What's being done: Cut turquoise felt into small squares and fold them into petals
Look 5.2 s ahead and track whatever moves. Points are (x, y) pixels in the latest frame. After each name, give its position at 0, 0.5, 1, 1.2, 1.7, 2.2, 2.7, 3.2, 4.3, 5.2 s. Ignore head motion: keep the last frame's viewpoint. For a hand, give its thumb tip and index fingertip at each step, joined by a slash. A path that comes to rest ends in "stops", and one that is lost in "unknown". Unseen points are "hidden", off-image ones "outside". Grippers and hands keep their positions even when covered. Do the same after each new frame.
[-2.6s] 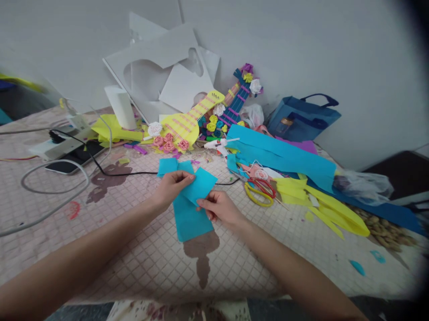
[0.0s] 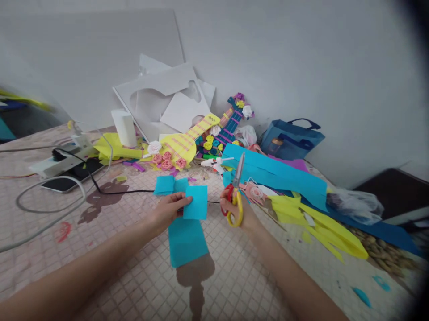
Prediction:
small folded turquoise square: (196, 202) (199, 206) (180, 184) (177, 179) (178, 181) (178, 181) (181, 182) (180, 179) (183, 181) (186, 183)
red and yellow handled scissors: (234, 194) (222, 202) (204, 229) (200, 233) (198, 234) (197, 235) (199, 234) (199, 233) (200, 233) (203, 233)
left hand: (194, 199)/(189, 202) (196, 201)/(191, 206) (176, 180)/(176, 181) (173, 177)/(174, 178) (172, 178)/(175, 178) (172, 177)/(176, 178) (177, 180)/(175, 182) (178, 180)/(172, 168) (181, 185)/(180, 177) (183, 190)/(184, 180)
right hand: (217, 201)/(222, 199) (207, 206)/(212, 207) (217, 214)/(189, 245) (212, 217)/(185, 253) (210, 220)/(183, 255) (210, 219)/(183, 256) (211, 218)/(181, 254) (214, 217)/(183, 253) (213, 219)/(193, 253) (214, 220)/(189, 253)

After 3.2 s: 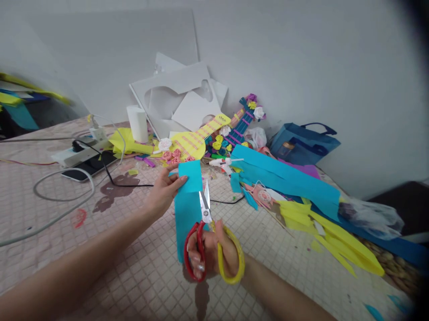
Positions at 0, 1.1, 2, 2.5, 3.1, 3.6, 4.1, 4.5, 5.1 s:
small folded turquoise square: (191, 177) (194, 178) (197, 181) (197, 180) (199, 184) (199, 185) (201, 188) stops
red and yellow handled scissors: (209, 231) (211, 231) (214, 231) (215, 230) (216, 230) (216, 228) (218, 226) stops
left hand: (189, 177)/(184, 165) (191, 182)/(191, 174) (193, 187)/(194, 178) (193, 188)/(194, 177) (195, 191)/(197, 180) (195, 192)/(198, 181) (198, 196)/(199, 183) (198, 197)/(200, 184) (200, 199)/(202, 186)
right hand: (223, 217)/(191, 249) (222, 219)/(200, 250) (223, 219)/(197, 249) (223, 219)/(202, 248) (226, 215)/(201, 248) (226, 217)/(205, 245) (227, 213)/(203, 243) (227, 213)/(207, 242) (229, 211)/(204, 239)

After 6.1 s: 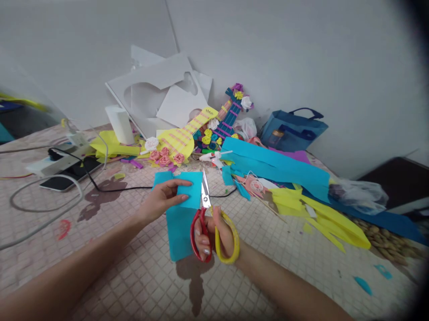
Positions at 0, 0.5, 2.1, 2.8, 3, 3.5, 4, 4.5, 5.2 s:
small folded turquoise square: (192, 190) (190, 189) (163, 179) (160, 178) (164, 186) (179, 196) (169, 189) stops
red and yellow handled scissors: (210, 218) (210, 215) (243, 193) stops
turquoise felt strip: (180, 223) (180, 223) (180, 223) (172, 221) (171, 218) (180, 265) (189, 253) (191, 236) (194, 230)
stack of turquoise squares: (163, 177) (163, 177) (163, 177) (163, 177) (162, 182) (178, 199) (167, 192) stops
left hand: (188, 198)/(191, 186) (187, 196)/(190, 183) (174, 192)/(176, 192) (176, 189)/(174, 194) (175, 193)/(168, 200) (184, 204)/(187, 190) (187, 206)/(188, 201) (189, 208)/(188, 207) (195, 205)/(190, 209)
right hand: (218, 204)/(200, 233) (220, 203)/(204, 230) (241, 192)/(245, 184) (202, 238)/(197, 241) (211, 233)/(209, 234) (206, 277)/(202, 272) (203, 256)/(200, 244) (202, 213)/(202, 212) (204, 207)/(208, 208)

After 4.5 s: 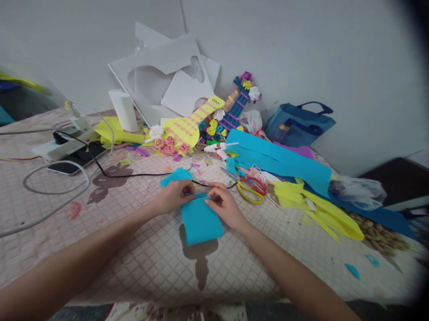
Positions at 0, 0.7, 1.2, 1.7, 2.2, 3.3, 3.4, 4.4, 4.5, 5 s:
turquoise felt strip: (201, 220) (204, 215) (203, 216) (204, 219) (204, 218) (205, 211) (205, 211) (201, 217) (197, 227) (197, 231)
left hand: (194, 196)/(193, 195) (201, 193)/(196, 197) (201, 194)/(198, 189) (203, 197)/(196, 202) (203, 198)/(196, 203) (202, 195)/(190, 200) (202, 194)/(191, 200) (202, 199)/(194, 205) (202, 204)/(192, 210) (201, 208)/(190, 212)
right hand: (207, 201)/(207, 200) (209, 195)/(213, 197) (208, 196)/(214, 201) (209, 196)/(214, 203) (211, 194)/(215, 202) (217, 190)/(220, 198) (217, 190)/(220, 198) (213, 195)/(212, 196) (210, 205)/(209, 201) (205, 207)/(204, 200)

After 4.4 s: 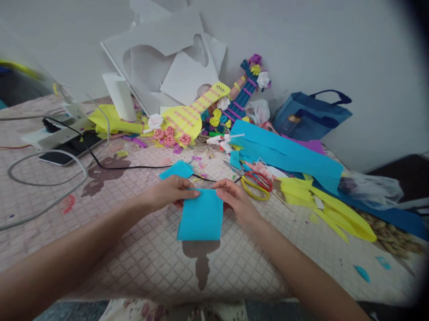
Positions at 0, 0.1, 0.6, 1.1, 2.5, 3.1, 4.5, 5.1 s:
turquoise felt strip: (202, 216) (197, 227) (197, 229) (197, 226) (204, 224) (201, 232) (198, 190) (198, 175)
left hand: (204, 195)/(195, 201) (203, 200)/(193, 206) (202, 204)/(190, 207) (196, 190)/(191, 193) (183, 311)/(222, 269) (193, 215)/(205, 194) (199, 172)/(190, 177) (190, 160)/(184, 166)
right hand: (216, 191)/(214, 191) (213, 201)/(211, 196) (206, 203)/(205, 196) (207, 200)/(202, 196) (207, 200)/(201, 198) (207, 201)/(202, 185) (207, 191)/(208, 193) (210, 187)/(210, 190)

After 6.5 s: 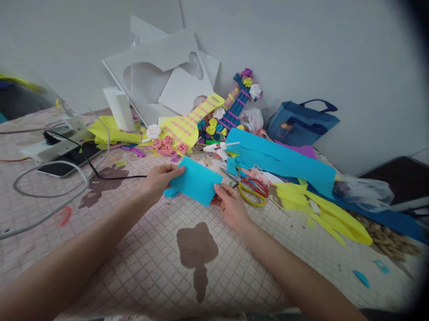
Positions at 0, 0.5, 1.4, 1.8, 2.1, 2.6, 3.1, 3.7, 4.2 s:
turquoise felt strip: (198, 182) (198, 185) (194, 179) (198, 183) (198, 186) (198, 183) (183, 229) (188, 219) (189, 219)
left hand: (186, 169)/(179, 176) (189, 170)/(179, 177) (185, 167)/(178, 174) (188, 170)/(180, 177) (191, 171)/(182, 179) (187, 168)/(184, 173) (203, 207)/(202, 205) (203, 189)/(193, 197) (203, 187)/(191, 197)
right hand: (216, 185)/(214, 193) (221, 180)/(215, 184) (202, 202)/(204, 201) (216, 185)/(213, 186) (223, 177)/(218, 182) (209, 192)/(207, 193) (198, 224)/(202, 227) (205, 201)/(209, 212) (205, 204)/(211, 212)

